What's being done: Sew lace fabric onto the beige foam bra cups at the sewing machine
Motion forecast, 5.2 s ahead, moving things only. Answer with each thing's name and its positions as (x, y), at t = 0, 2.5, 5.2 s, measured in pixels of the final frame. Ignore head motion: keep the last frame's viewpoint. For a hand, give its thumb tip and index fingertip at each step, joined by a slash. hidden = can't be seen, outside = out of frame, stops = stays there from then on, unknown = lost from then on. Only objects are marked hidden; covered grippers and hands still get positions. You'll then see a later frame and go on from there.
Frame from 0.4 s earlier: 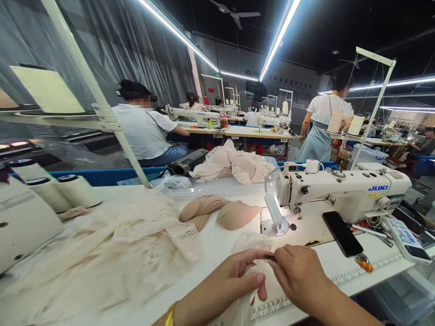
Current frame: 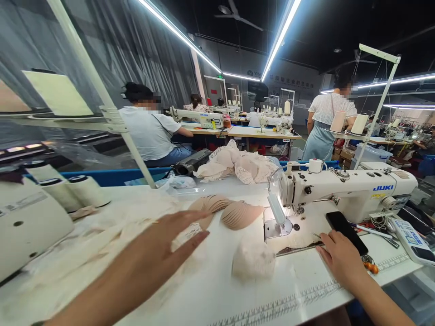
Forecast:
first cream lace piece: (254, 261) (257, 274) (277, 251)
first beige foam bra cup: (247, 215) (258, 248) (278, 239)
right hand: (320, 244)/(320, 240) (283, 229)/(279, 242) (291, 248)/(281, 253)

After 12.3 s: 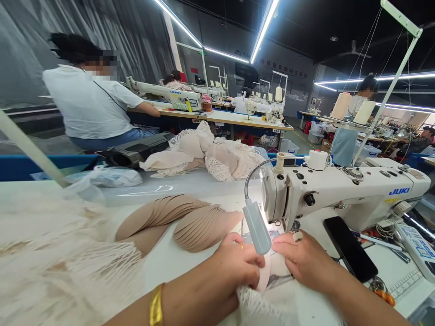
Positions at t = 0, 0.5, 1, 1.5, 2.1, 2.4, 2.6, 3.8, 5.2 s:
first cream lace piece: (266, 297) (265, 289) (263, 276) (272, 265) (263, 275) (270, 265) (270, 265) (272, 258) (261, 262)
first beige foam bra cup: (265, 269) (264, 268) (264, 264) (270, 256) (263, 272) (268, 265) (267, 265) (270, 256) (261, 262)
left hand: (242, 286)/(250, 303) (237, 274)/(247, 287) (256, 254)/(259, 276) (267, 244)/(271, 260) (250, 286)/(275, 271) unknown
right hand: (292, 256)/(270, 260) (283, 270)/(272, 281) unknown

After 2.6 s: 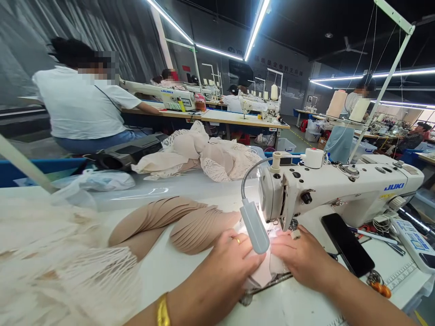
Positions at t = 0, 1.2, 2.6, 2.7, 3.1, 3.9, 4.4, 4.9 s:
first cream lace piece: (268, 264) (270, 257) (259, 261) (261, 262) (247, 231) stops
first beige foam bra cup: (266, 264) (268, 255) (259, 261) (261, 262) (249, 231) stops
left hand: (242, 270)/(261, 270) (248, 249)/(268, 256) (252, 246)/(262, 258) (250, 245)/(261, 256) outside/(220, 317) outside outside/(213, 318) (208, 305)/(197, 318)
right hand: (286, 250)/(274, 259) (292, 240)/(280, 241) (286, 255)/(271, 256) (285, 253)/(272, 254) (286, 254)/(272, 260) (262, 318)/(242, 325) (234, 316)/(234, 311) (250, 281)/(253, 293)

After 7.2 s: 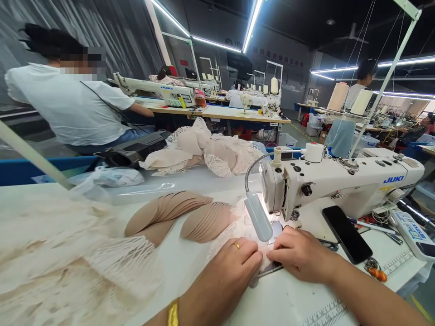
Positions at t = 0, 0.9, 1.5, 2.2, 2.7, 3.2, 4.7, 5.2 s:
second cream lace piece: (250, 246) (257, 255) (258, 255) (252, 230) (231, 315) (246, 299) (248, 275) (270, 289)
second beige foam bra cup: (260, 250) (262, 252) (263, 253) (253, 231) outside (254, 313) (249, 296) (270, 270)
left hand: (246, 262)/(256, 275) (261, 244)/(267, 246) (262, 237)/(269, 242) (246, 244)/(259, 249) (238, 308)/(250, 278) (243, 288)/(252, 258) (251, 301)/(268, 279) (252, 284)/(258, 287)
right hand: (280, 253)/(271, 263) (283, 247)/(275, 251) (287, 247)/(277, 253) (271, 252)/(264, 244) outside/(253, 297) (273, 304)/(278, 250) (273, 302)/(274, 257) (282, 240)/(277, 254)

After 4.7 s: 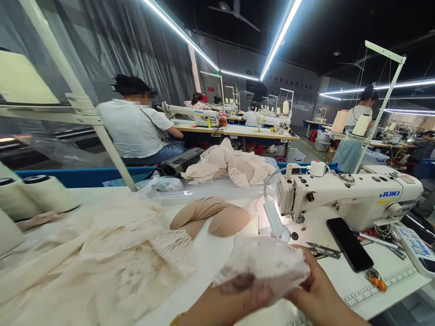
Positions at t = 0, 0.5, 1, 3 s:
second cream lace piece: (264, 263) (278, 289) (283, 287) (275, 261)
second beige foam bra cup: (266, 272) (279, 272) (282, 267) (275, 248)
left hand: (268, 273)/(279, 266) (262, 285)/(268, 287) (263, 287)/(274, 286) (265, 254)/(270, 257)
right hand: (281, 289)/(283, 255) (289, 245)/(285, 257) (291, 247)/(284, 255) (300, 238)/(298, 251)

